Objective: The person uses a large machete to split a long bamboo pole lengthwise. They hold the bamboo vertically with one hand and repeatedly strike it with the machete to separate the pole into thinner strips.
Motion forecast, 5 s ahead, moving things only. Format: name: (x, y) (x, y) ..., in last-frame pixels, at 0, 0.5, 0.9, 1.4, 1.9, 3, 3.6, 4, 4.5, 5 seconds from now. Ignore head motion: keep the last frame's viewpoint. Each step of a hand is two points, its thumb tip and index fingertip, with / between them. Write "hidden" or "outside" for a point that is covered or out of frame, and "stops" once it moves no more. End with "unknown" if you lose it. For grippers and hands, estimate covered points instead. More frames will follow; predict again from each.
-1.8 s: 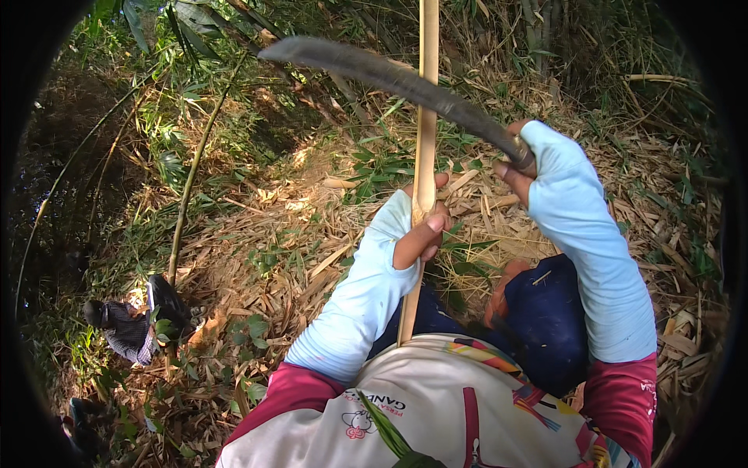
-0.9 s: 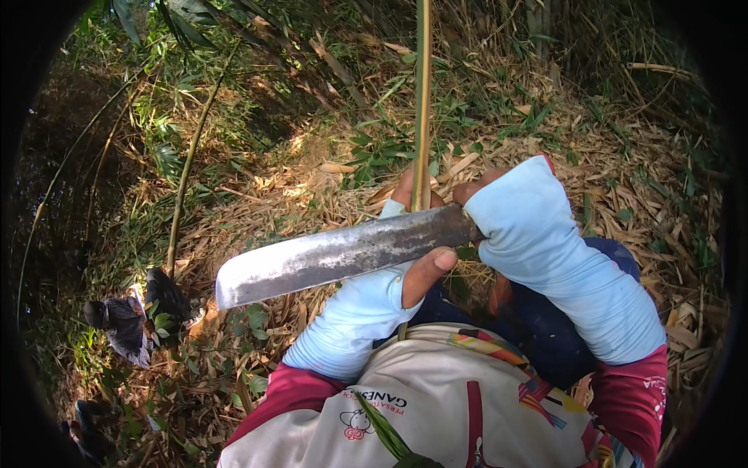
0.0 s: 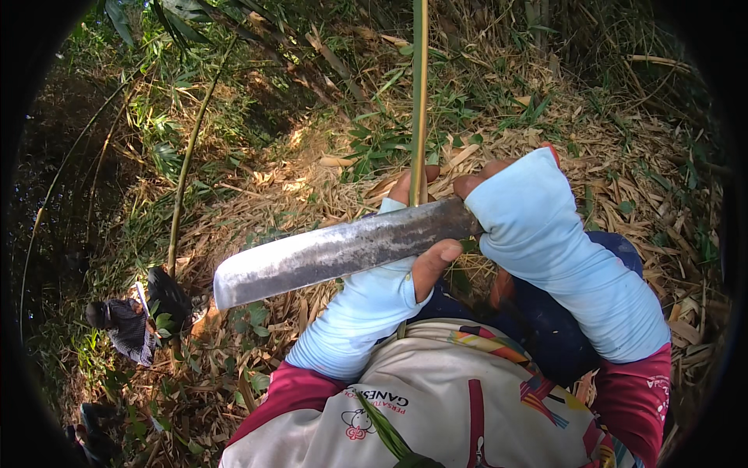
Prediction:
long split bamboo strip: (420, 129) (417, 126) (416, 126) (418, 114) (467, 122) (414, 142) (417, 136) (420, 133) (423, 128) (426, 121)
large steel machete: (354, 247) (353, 249) (351, 245) (361, 228) outside (359, 227) (359, 244) (361, 243) (361, 241) (365, 234)
left hand: (464, 250)/(422, 169) (463, 249)/(417, 175) (460, 246)/(417, 180) (461, 222)/(425, 184) (467, 224)/(455, 193) (444, 248)/(415, 167) (452, 246)/(396, 163) (452, 241)/(398, 167) (459, 242)/(420, 178) (455, 231)/(428, 191)
right hand: (474, 205)/(468, 201) (473, 208)/(466, 201) (472, 210)/(467, 200) (474, 196)/(473, 189) (554, 56)/(558, 44) (487, 214)/(477, 199) (473, 213)/(469, 205) (475, 211)/(469, 201) (475, 211)/(469, 202) (480, 210)/(478, 197)

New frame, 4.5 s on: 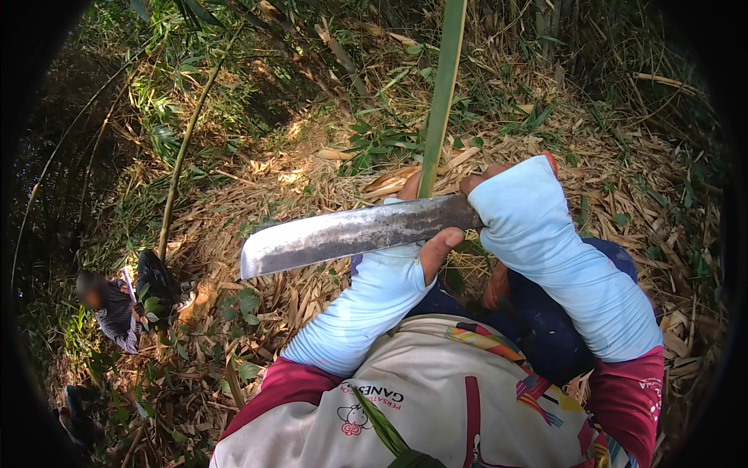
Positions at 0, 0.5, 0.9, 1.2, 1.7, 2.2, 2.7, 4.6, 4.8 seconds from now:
long split bamboo strip: (437, 122) (440, 115) (449, 100) (457, 78) (499, 101) (436, 126) (410, 99) (420, 144) (415, 144)
large steel machete: (366, 229) (370, 222) (383, 207) (391, 200) outside (550, 0) (348, 186) (354, 244) (353, 250)
left hand: (467, 234)/(428, 171) (462, 224)/(437, 184) (465, 219)/(448, 186) (456, 212)/(445, 181) (467, 221)/(457, 199) (438, 180)/(447, 161) (453, 223)/(432, 132) (490, 251)/(426, 150) (483, 254)/(420, 147)
right hand: (480, 207)/(475, 197) (485, 207)/(484, 193) (492, 188)/(492, 182) (499, 177)/(501, 171) (591, 69)/(596, 63) (575, 93)/(584, 80) (487, 187)/(476, 168) (490, 257)/(464, 184) (487, 261)/(463, 190)

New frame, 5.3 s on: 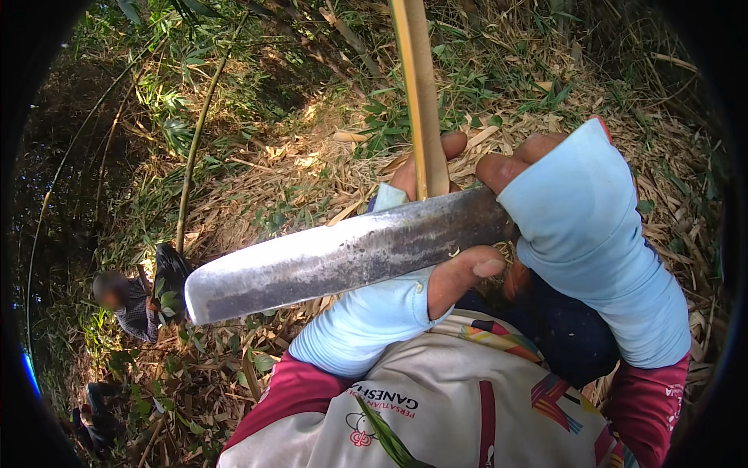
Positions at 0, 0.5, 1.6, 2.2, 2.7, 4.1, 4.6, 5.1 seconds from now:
long split bamboo strip: (425, 129) (428, 121) (439, 113) (439, 109) (437, 104) (516, 107) (484, 113) (430, 102)
large steel machete: (360, 249) (358, 241) (364, 236) (366, 227) (364, 212) outside (623, 13) (362, 171)
left hand: (508, 268)/(432, 139) (503, 261)/(438, 148) (499, 247)/(455, 160) (497, 235)/(452, 175) (478, 226)/(462, 189) (516, 204)/(504, 206) (477, 182)/(495, 153) (427, 186)/(444, 138)
right hand: (509, 260)/(488, 178) (504, 234)/(493, 178) (497, 221)/(480, 175) (507, 204)/(488, 171) (514, 206)/(499, 181) (638, 41)/(645, 43) (605, 59)/(614, 42) (521, 181)/(509, 153)

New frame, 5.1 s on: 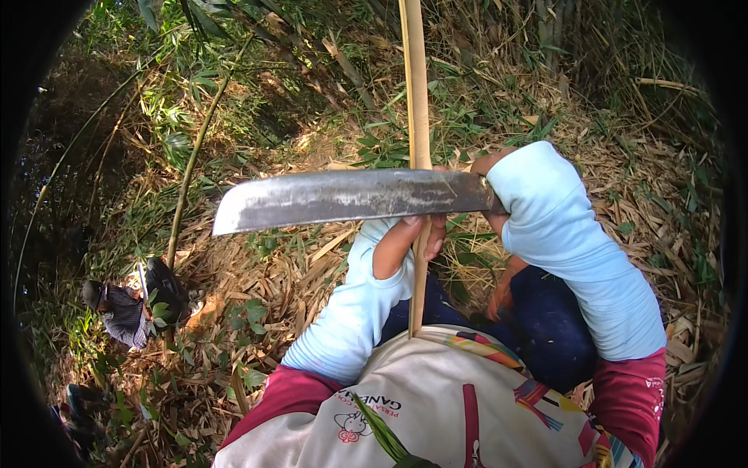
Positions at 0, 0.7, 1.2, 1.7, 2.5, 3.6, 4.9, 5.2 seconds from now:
long split bamboo strip: (420, 140) (434, 144) (434, 138) (436, 124) (512, 117) (390, 158) (400, 167) (405, 164)
large steel machete: (362, 195) (360, 249) (364, 244) (370, 225) (619, 17) (353, 236) (359, 247) (360, 246)
left hand: (415, 208)/(431, 171) (458, 250)/(424, 175) (459, 245)/(436, 198) (463, 229)/(447, 201) (477, 227)/(486, 219) (416, 252)/(408, 184) (433, 253)/(408, 184) (436, 255)/(412, 184)
right hand: (493, 205)/(483, 182) (479, 212)/(468, 201) (481, 214)/(472, 200) (488, 199)/(482, 185) (613, 57)/(626, 47) (469, 238)/(466, 226) (468, 235)/(458, 222) (468, 228)/(457, 213)

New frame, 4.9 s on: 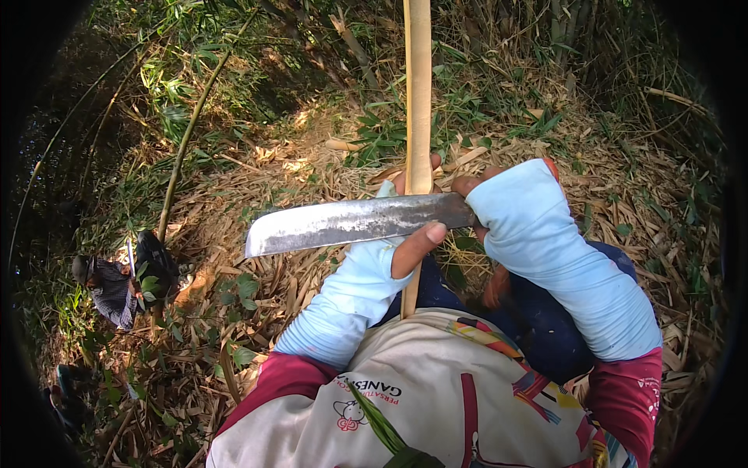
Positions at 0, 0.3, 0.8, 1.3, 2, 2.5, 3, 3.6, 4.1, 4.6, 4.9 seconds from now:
long split bamboo strip: (418, 138) (424, 135) (431, 130) (428, 129) (430, 125) (432, 120) (435, 118) (433, 113) (437, 112) (449, 111) (448, 111)
left hand: (450, 229)/(423, 158) (453, 232)/(427, 158) (455, 226)/(431, 166) (455, 236)/(423, 165) (457, 232)/(413, 164) (455, 228)/(420, 170) (456, 226)/(428, 188) (455, 220)/(427, 191) (458, 227)/(440, 183) (462, 231)/(443, 202) (464, 230)/(447, 203)
right hand: (481, 216)/(471, 201) (482, 208)/(472, 192) (485, 198)/(477, 183) (483, 220)/(471, 203) (486, 212)/(469, 189) (481, 202)/(475, 187) (480, 197)/(477, 188) (489, 215)/(475, 184) (486, 217)/(480, 202) (484, 212)/(478, 194) (486, 211)/(475, 187)

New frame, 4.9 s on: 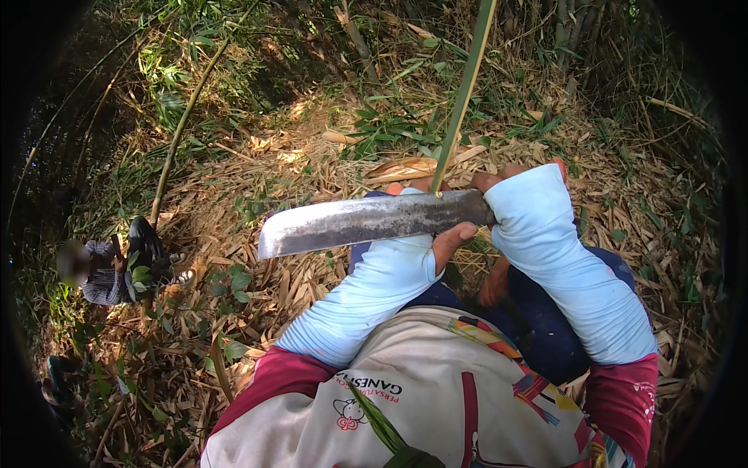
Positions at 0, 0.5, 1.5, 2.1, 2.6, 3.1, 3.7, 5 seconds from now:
long split bamboo strip: (460, 108) (462, 94) (524, 123) (459, 125) (447, 104) (474, 108) (486, 124) (519, 123)
large steel machete: (380, 218) (394, 179) (623, 57) (654, 28) (547, 11) (512, 9) (406, 203) (417, 228)
left hand: (471, 229)/(454, 200) (480, 194)/(464, 174) (485, 222)/(483, 208) (428, 164)/(479, 140) (425, 134)/(479, 102) (464, 147)/(486, 102) (511, 161)/(491, 118) (579, 253)/(490, 114)
right hand: (492, 211)/(482, 186) (500, 177)/(497, 167) (628, 126)/(635, 122) (608, 95)/(618, 78) (573, 134)/(584, 113) (570, 145)/(586, 122) (546, 201)/(549, 178) (551, 196)/(551, 181)

